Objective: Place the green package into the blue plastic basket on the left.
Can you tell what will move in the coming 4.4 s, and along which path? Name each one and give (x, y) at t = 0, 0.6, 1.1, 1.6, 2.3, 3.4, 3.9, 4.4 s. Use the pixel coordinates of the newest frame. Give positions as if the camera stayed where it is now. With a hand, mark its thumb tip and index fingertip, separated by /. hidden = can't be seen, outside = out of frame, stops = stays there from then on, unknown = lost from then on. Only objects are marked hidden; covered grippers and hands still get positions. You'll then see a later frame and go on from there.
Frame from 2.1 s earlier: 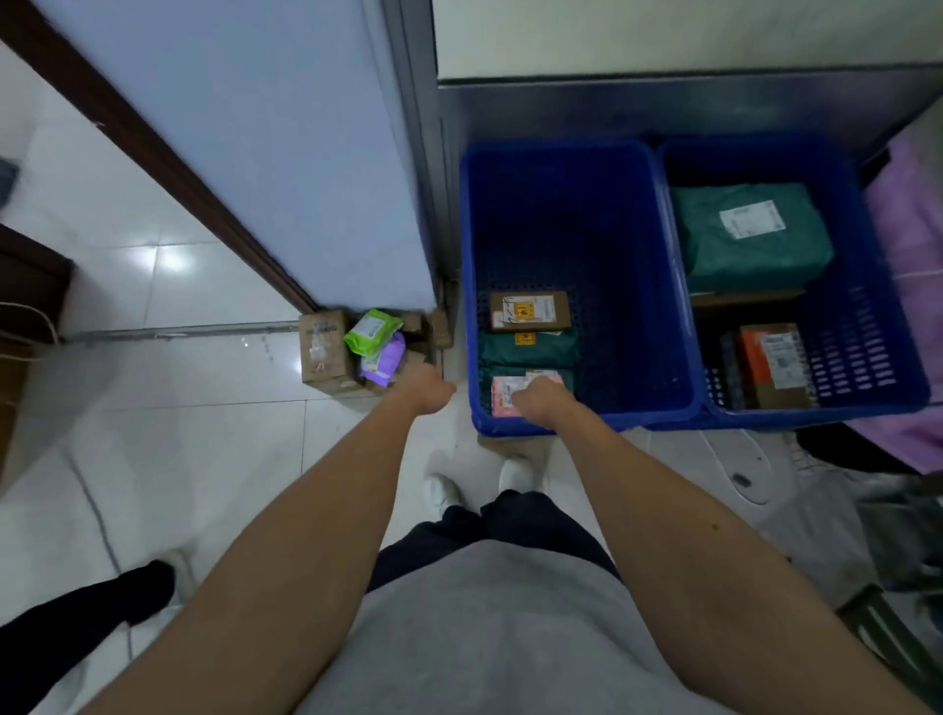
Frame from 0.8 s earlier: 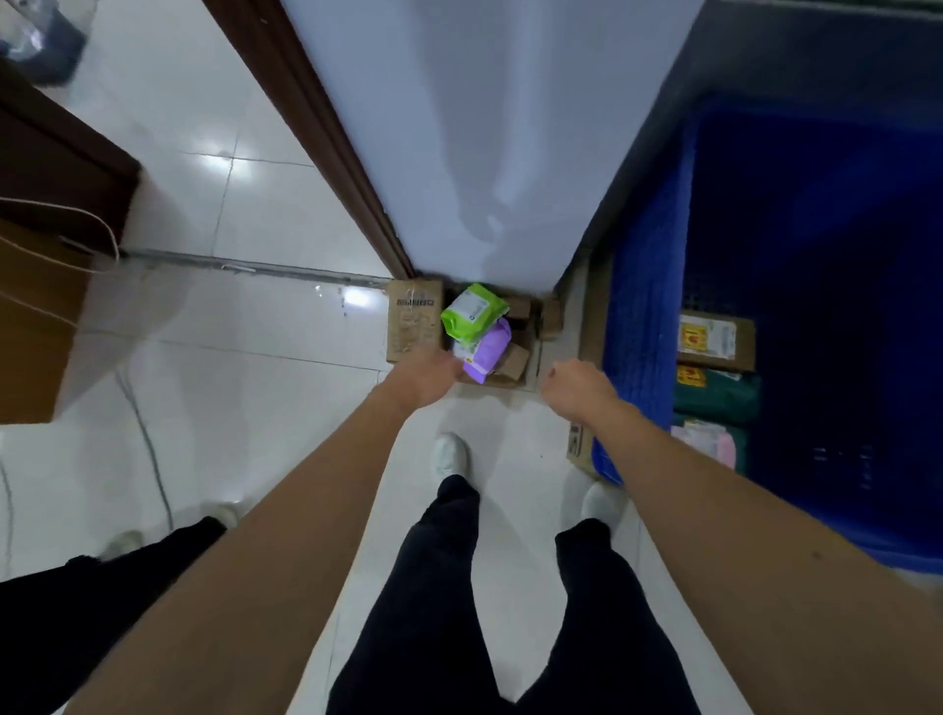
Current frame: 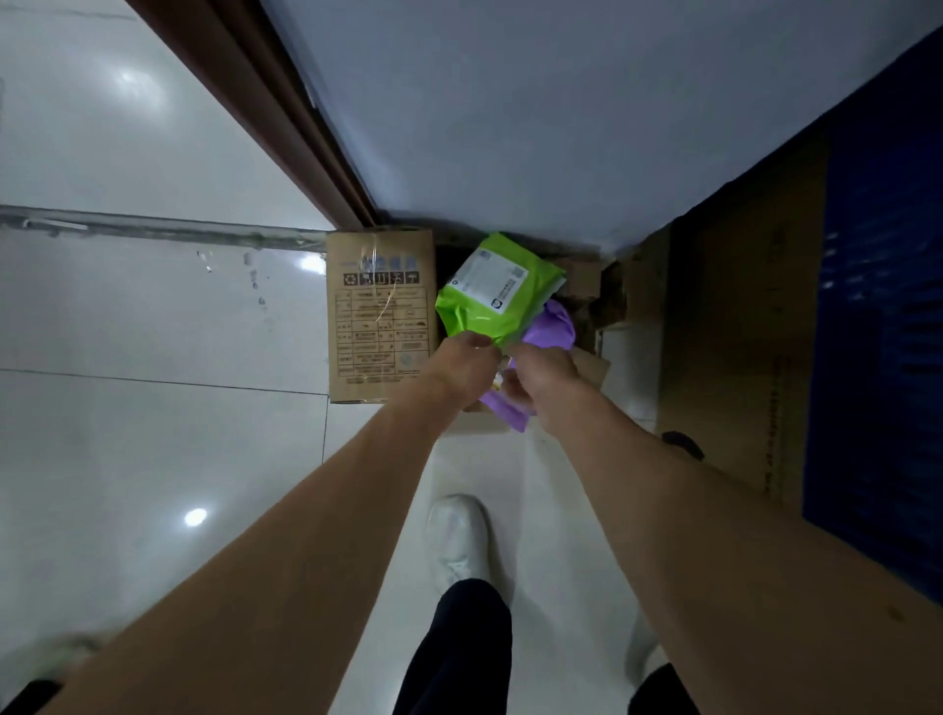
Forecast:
lime green package: (497, 288) (501, 291) (557, 324) (859, 436) hidden hidden hidden outside
left hand: (495, 360)/(503, 358) (497, 324)/(494, 357) (543, 315)/(535, 331) (895, 450)/(837, 411) unknown
right hand: (504, 352)/(505, 369) (507, 338)/(499, 327) (574, 359)/(564, 348) outside unknown

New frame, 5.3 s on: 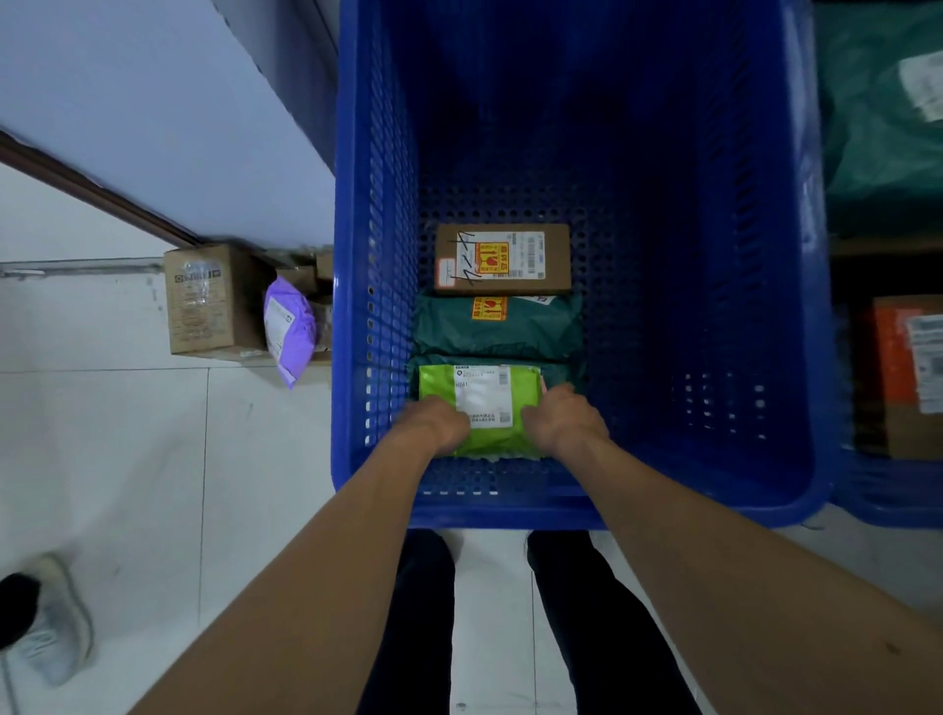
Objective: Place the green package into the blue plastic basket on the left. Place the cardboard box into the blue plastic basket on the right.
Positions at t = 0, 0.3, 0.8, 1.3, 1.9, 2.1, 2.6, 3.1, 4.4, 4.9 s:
large printed cardboard box: (214, 299) (214, 299) (214, 299) (214, 299) (214, 299) (214, 299) (214, 299) (214, 299) (149, 288) (30, 232)
left hand: (455, 416)/(441, 431) (462, 431)/(455, 430) (493, 456)/(465, 442) (399, 585)/(380, 549) outside outside outside (14, 341)/(44, 333) (107, 296)/(123, 295) outside
right hand: (536, 408)/(559, 399) (545, 430)/(565, 419) (582, 509)/(605, 477) (605, 535)/(614, 484) (107, 584)/(196, 521) (71, 556)/(157, 506) outside/(82, 394) (129, 360)/(168, 360) (137, 305)/(161, 295) outside/(56, 237)

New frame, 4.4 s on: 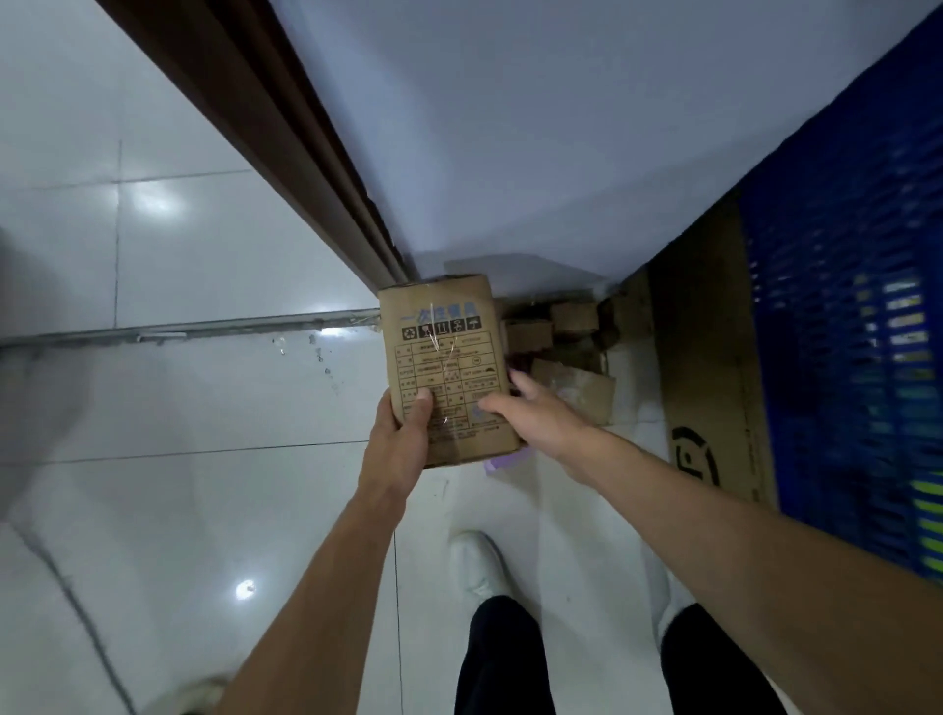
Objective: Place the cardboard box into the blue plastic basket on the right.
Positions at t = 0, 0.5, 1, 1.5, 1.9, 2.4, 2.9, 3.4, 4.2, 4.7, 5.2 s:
large printed cardboard box: (448, 370) (761, 374) hidden hidden hidden hidden hidden hidden hidden outside outside
left hand: (421, 389)/(413, 381) (793, 454)/(680, 408) unknown
right hand: (475, 402)/(475, 381) outside/(866, 390) unknown

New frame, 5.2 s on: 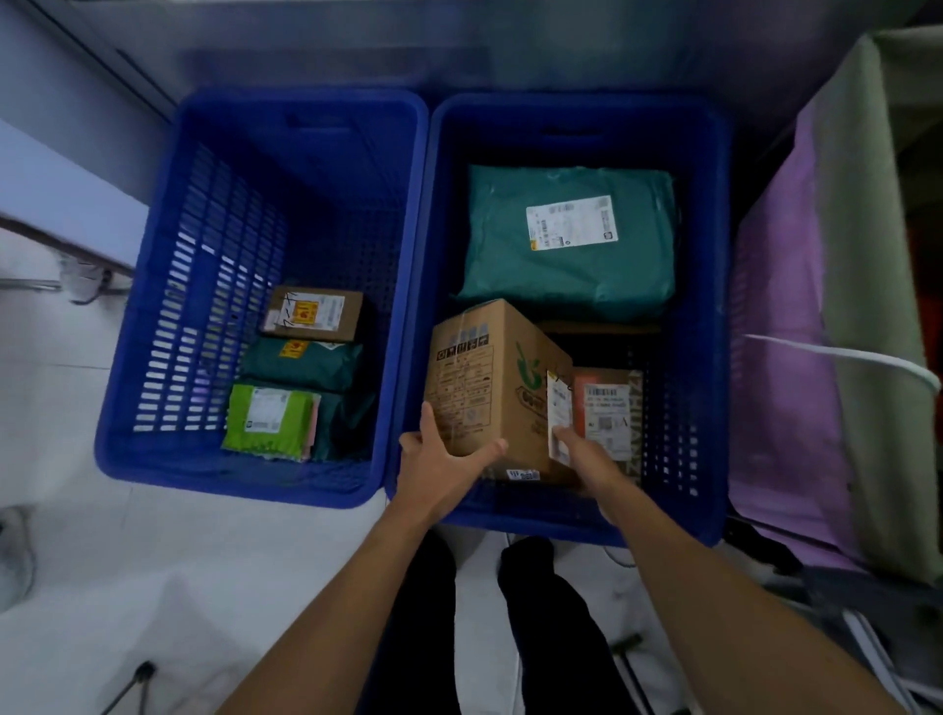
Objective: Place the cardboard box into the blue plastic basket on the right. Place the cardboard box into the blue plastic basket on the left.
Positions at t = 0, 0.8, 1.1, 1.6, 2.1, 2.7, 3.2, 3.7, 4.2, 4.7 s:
large printed cardboard box: (498, 391) (510, 401) (497, 409) stops
left hand: (506, 441)/(425, 402) (464, 443)/(440, 411) (506, 457)/(481, 418) (521, 451)/(498, 433) (462, 457)/(423, 436) (36, 544)/(64, 566) outside outside outside/(9, 380) (158, 365)/(167, 358)
right hand: (553, 428)/(556, 435) (529, 457)/(562, 439) (529, 447)/(541, 439) (527, 438)/(540, 442) (464, 455)/(499, 463) (124, 549)/(137, 585) outside outside (47, 382)/(62, 397) (195, 373)/(227, 371)

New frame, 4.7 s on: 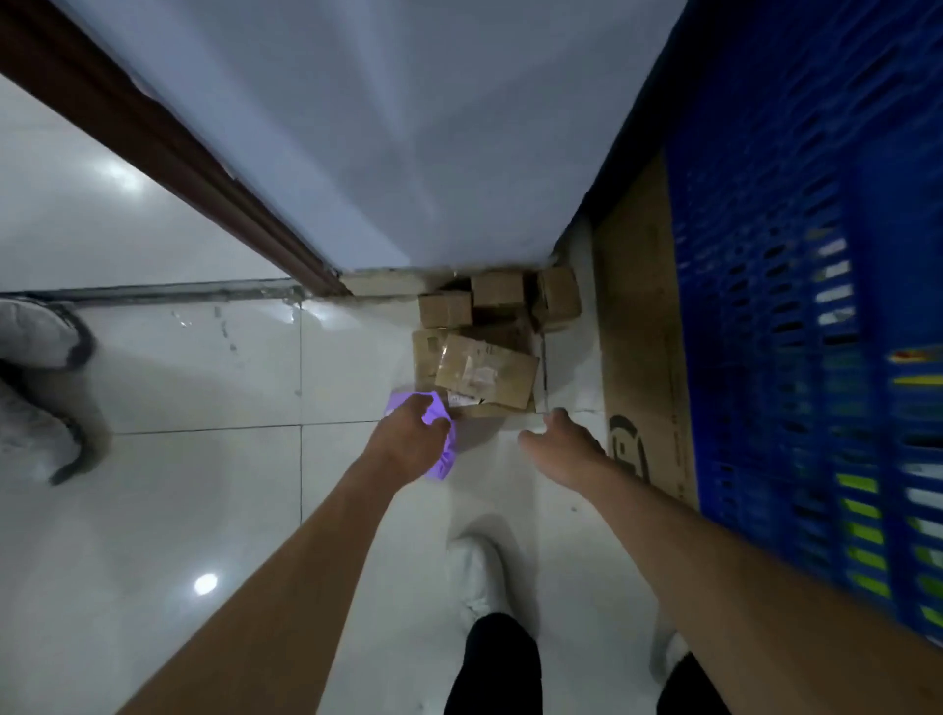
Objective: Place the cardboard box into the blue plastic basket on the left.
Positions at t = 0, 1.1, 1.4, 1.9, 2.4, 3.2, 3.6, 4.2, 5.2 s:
small taped cardboard box with yellow sticker: (485, 372) (577, 366) hidden hidden hidden hidden hidden outside outside
left hand: (440, 423)/(432, 406) (485, 375)/(474, 363) unknown
right hand: (521, 430)/(547, 413) (669, 369)/(649, 369) unknown

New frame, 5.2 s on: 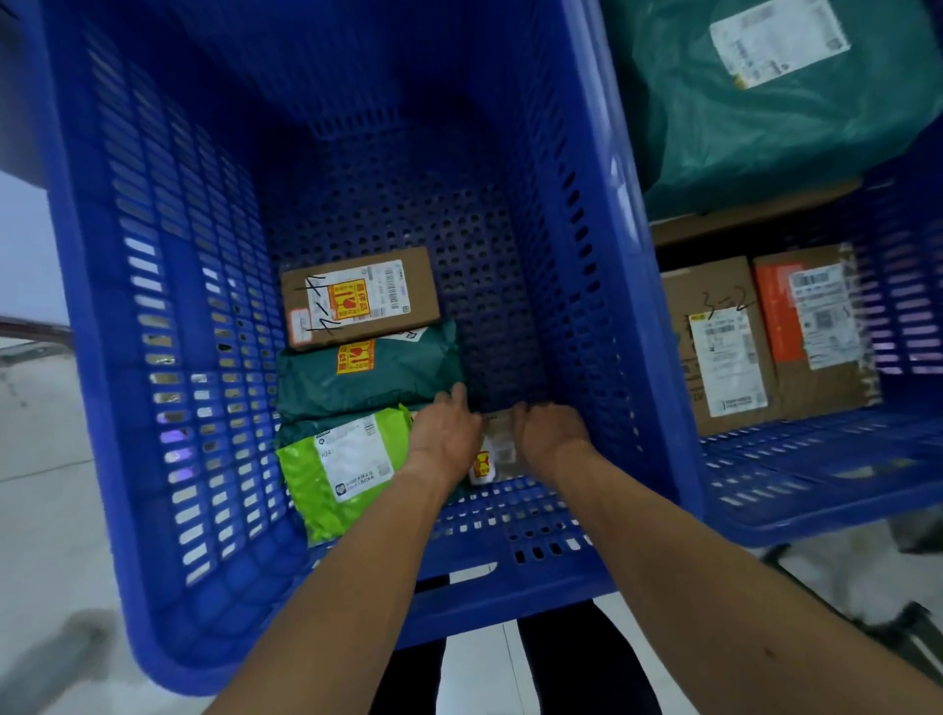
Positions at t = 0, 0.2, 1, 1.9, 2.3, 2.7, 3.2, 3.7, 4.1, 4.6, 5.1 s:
small plain cardboard box: (160, 348) (160, 348) (160, 348) (160, 348) (160, 348) (160, 348) (160, 348) (160, 348) (160, 348) (142, 347) (0, 351)
left hand: (468, 424)/(465, 421) (464, 423)/(465, 418) (508, 485)/(485, 421) (253, 644)/(193, 493) outside outside outside (34, 418)/(54, 406) (134, 376)/(136, 361) (115, 365)/(139, 361) outside
right hand: (532, 440)/(522, 394) (524, 459)/(521, 394) (546, 496)/(570, 420) (517, 630)/(533, 484) (225, 556)/(312, 460) outside outside (70, 432)/(103, 431) (142, 369)/(164, 360) (155, 365)/(158, 368) (27, 371)/(43, 378)

